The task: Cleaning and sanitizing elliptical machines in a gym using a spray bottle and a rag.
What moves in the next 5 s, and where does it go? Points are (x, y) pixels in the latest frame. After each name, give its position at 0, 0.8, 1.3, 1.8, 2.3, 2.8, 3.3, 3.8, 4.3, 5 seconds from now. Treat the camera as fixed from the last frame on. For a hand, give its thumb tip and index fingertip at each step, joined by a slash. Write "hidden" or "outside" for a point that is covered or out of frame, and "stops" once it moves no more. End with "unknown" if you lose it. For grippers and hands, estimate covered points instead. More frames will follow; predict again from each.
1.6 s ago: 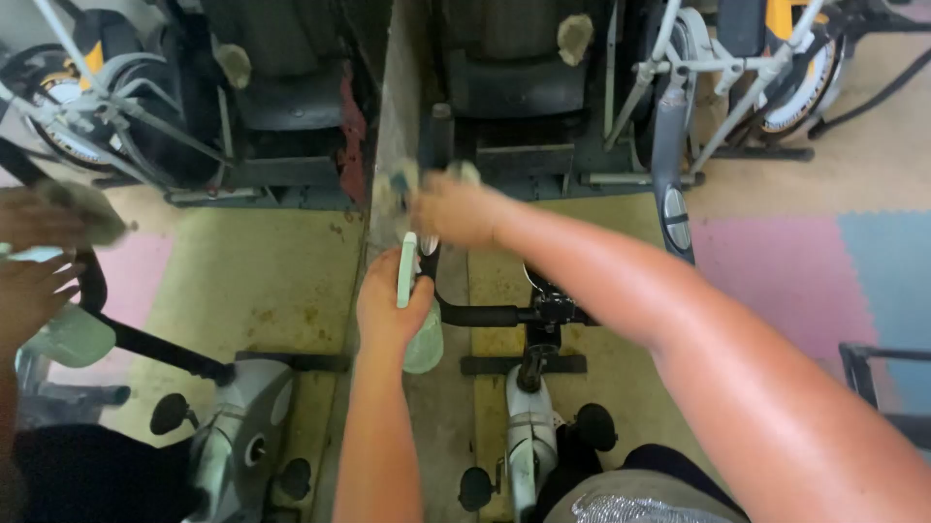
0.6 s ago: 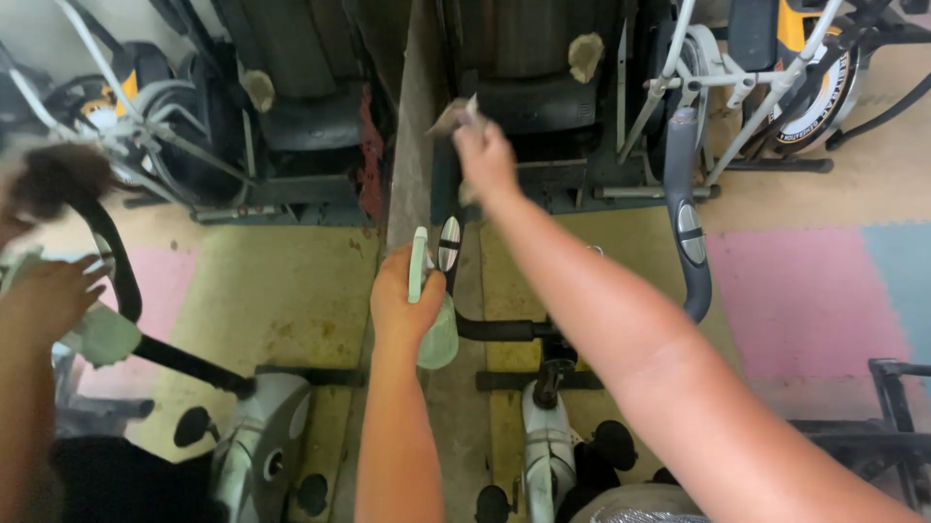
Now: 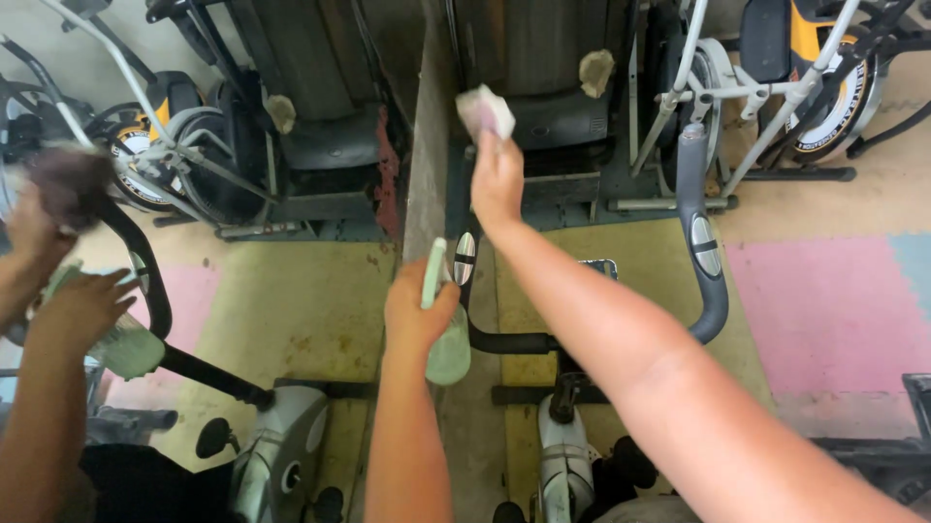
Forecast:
green spray bottle: (444, 323) (424, 320) (551, 287) (613, 308) (634, 300) (649, 305) (668, 304) (662, 293) (677, 301) (779, 326)
white, blue and pink rag: (486, 116) (433, 397) (673, 149) (641, 155) (667, 177) (681, 240) (714, 200) (726, 176) (685, 151) (734, 305)
left hand: (449, 286)/(438, 262) (430, 274)/(425, 258) (563, 245)/(563, 224) (640, 259)/(635, 248) (653, 260)/(654, 248) (657, 268)/(664, 251) (673, 266)/(675, 248) (671, 255)/(664, 221) (678, 264)/(676, 228) (787, 302)/(811, 281)
right hand: (487, 134)/(476, 130) (444, 385)/(426, 377) (638, 195)/(632, 172) (629, 194)/(665, 158) (690, 225)/(685, 173) (691, 283)/(667, 269) (662, 236)/(663, 234) (741, 213)/(738, 180) (686, 144)/(685, 126) (718, 316)/(735, 298)

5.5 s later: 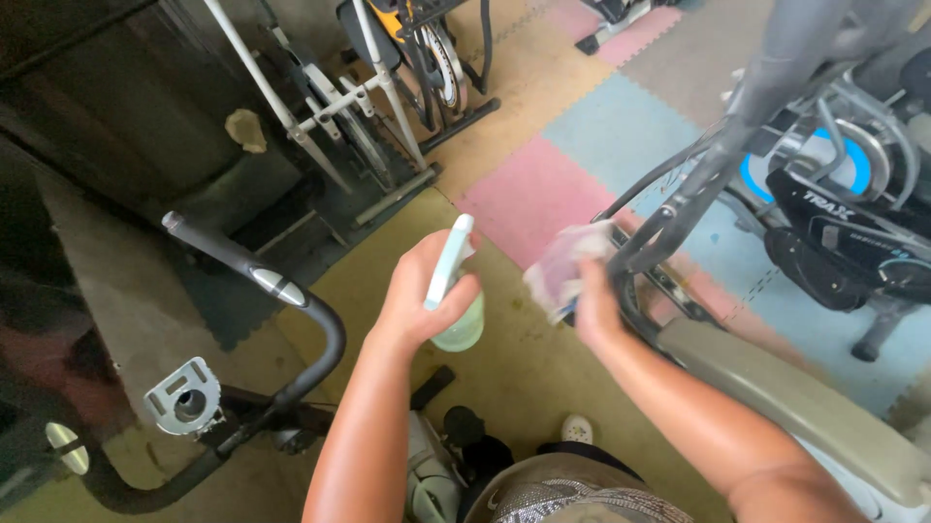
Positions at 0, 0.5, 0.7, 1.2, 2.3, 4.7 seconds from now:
green spray bottle: (455, 295) (642, 201) (649, 197) (703, 174) (628, 124) (764, 41)
white, blue and pink rag: (569, 270) (665, 104) outside (831, 30) (736, 67) hidden
left hand: (468, 279)/(472, 239) (662, 172)/(659, 133) (673, 162)/(670, 127) (728, 138)/(726, 106) (656, 109)/(682, 78) (791, 3)/outside

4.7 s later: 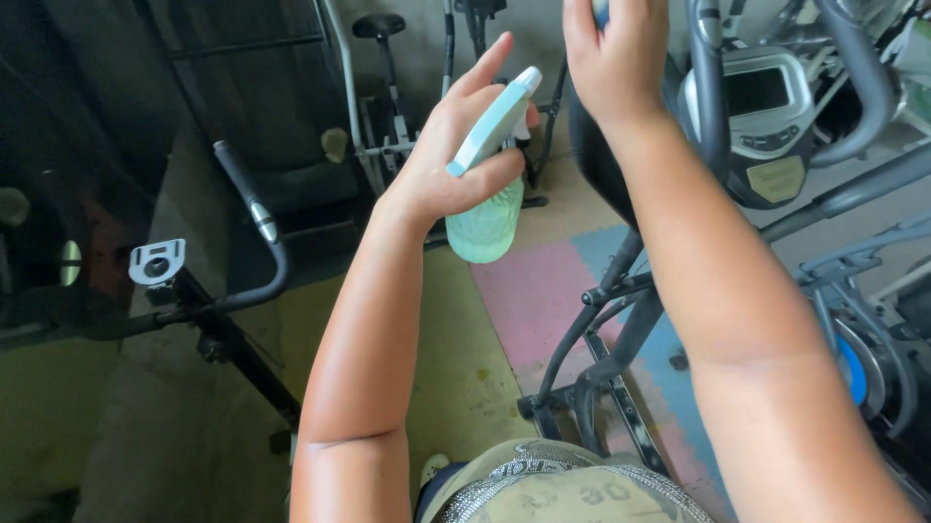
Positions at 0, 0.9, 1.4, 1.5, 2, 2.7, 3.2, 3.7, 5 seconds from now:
green spray bottle: (487, 186) (459, 165) (474, 167) (483, 168) (479, 186) (469, 165) (466, 170) (466, 169) (454, 151)
white, blue and pink rag: hidden outside outside outside (619, 132) (571, 41) outside outside outside
left hand: (506, 167)/(526, 131) (486, 138)/(509, 109) (506, 141)/(530, 113) (510, 144)/(536, 115) (503, 163)/(527, 140) (488, 141)/(507, 109) (485, 144)/(506, 112) (486, 145)/(509, 112) (469, 134)/(491, 108)

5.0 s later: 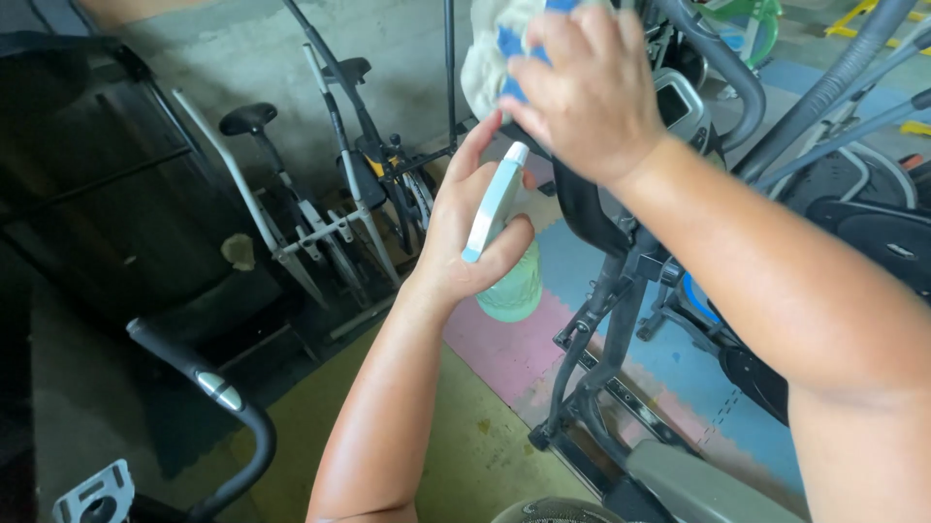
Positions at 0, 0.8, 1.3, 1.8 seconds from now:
green spray bottle: (505, 247) (477, 255) (525, 266) (584, 261)
white, blue and pink rag: (509, 52) (522, 55) (661, 199) (551, 33)
left hand: (516, 225)/(530, 190) (487, 238)/(502, 200) (536, 241)/(552, 203) (598, 240)/(607, 196)
right hand: (517, 115)/(527, 89) (526, 114)/(532, 100) (672, 216)/(677, 201) (554, 4)/outside

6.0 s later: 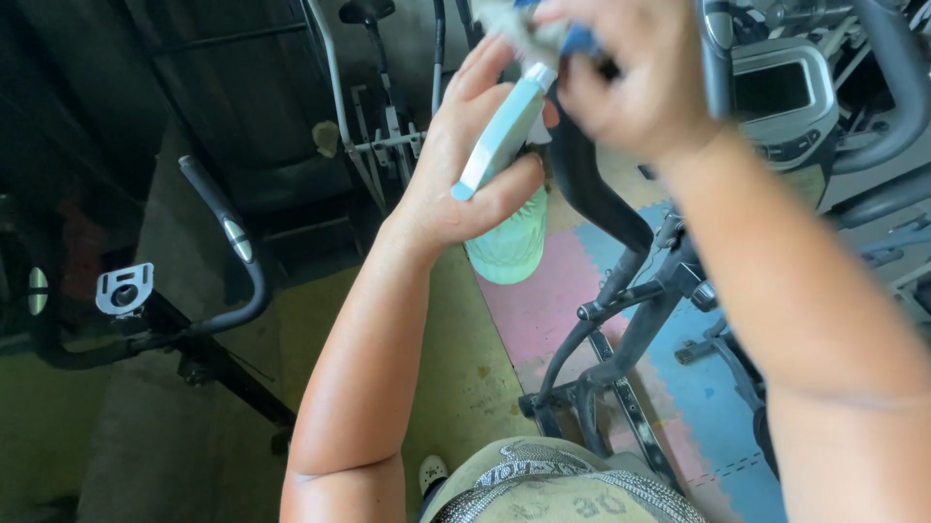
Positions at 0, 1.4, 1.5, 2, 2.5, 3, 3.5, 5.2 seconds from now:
green spray bottle: (506, 196) (561, 266) (564, 249) (514, 151) (529, 160) (597, 130) (715, 105) (809, 229)
white, blue and pink rag: (535, 29) (707, 210) (712, 179) (589, 24) (654, 176) (860, 203) outside hidden
left hand: (525, 171)/(547, 121) (573, 259)/(592, 230) (570, 239)/(592, 210) (525, 142)/(556, 115) (544, 154)/(576, 132) (613, 121)/(650, 101) (743, 110)/(783, 107) (840, 243)/(874, 256)
right hand: (564, 40)/(548, 29) (680, 234)/(686, 217) (663, 205)/(679, 178) (601, 51)/outside (621, 207)/(615, 173) (827, 224)/(858, 196) (900, 156)/outside unknown

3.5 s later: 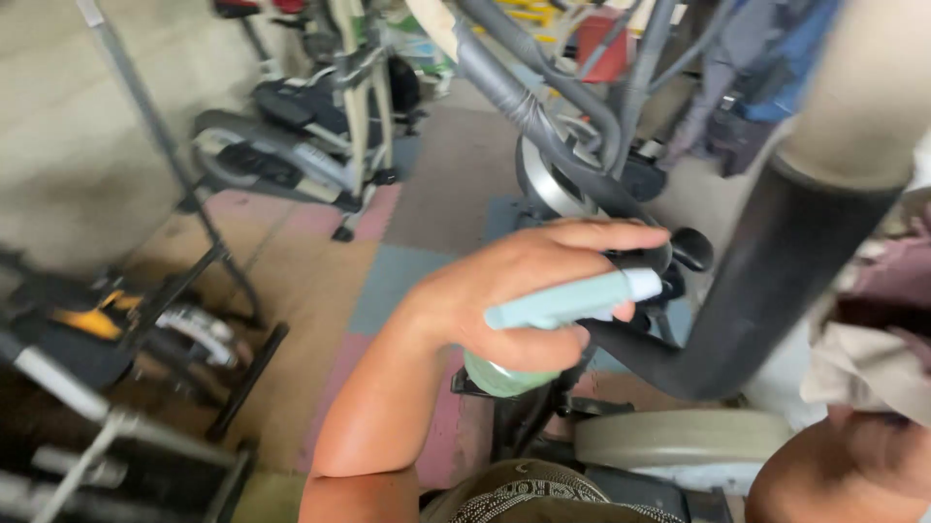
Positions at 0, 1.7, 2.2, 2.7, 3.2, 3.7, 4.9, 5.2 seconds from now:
green spray bottle: (531, 337) (810, 457) (817, 460) (714, 482) (666, 443) (658, 404) (570, 308) (565, 287)
white, blue and pink rag: (876, 327) hidden outside outside outside outside (716, 288) (716, 338)
left hand: (566, 326)/(611, 310) (896, 490)/outside (903, 506)/outside (765, 519)/outside (706, 457)/(752, 469) (696, 405)/(738, 405) (600, 299)/(641, 274) (595, 277)/(628, 258)

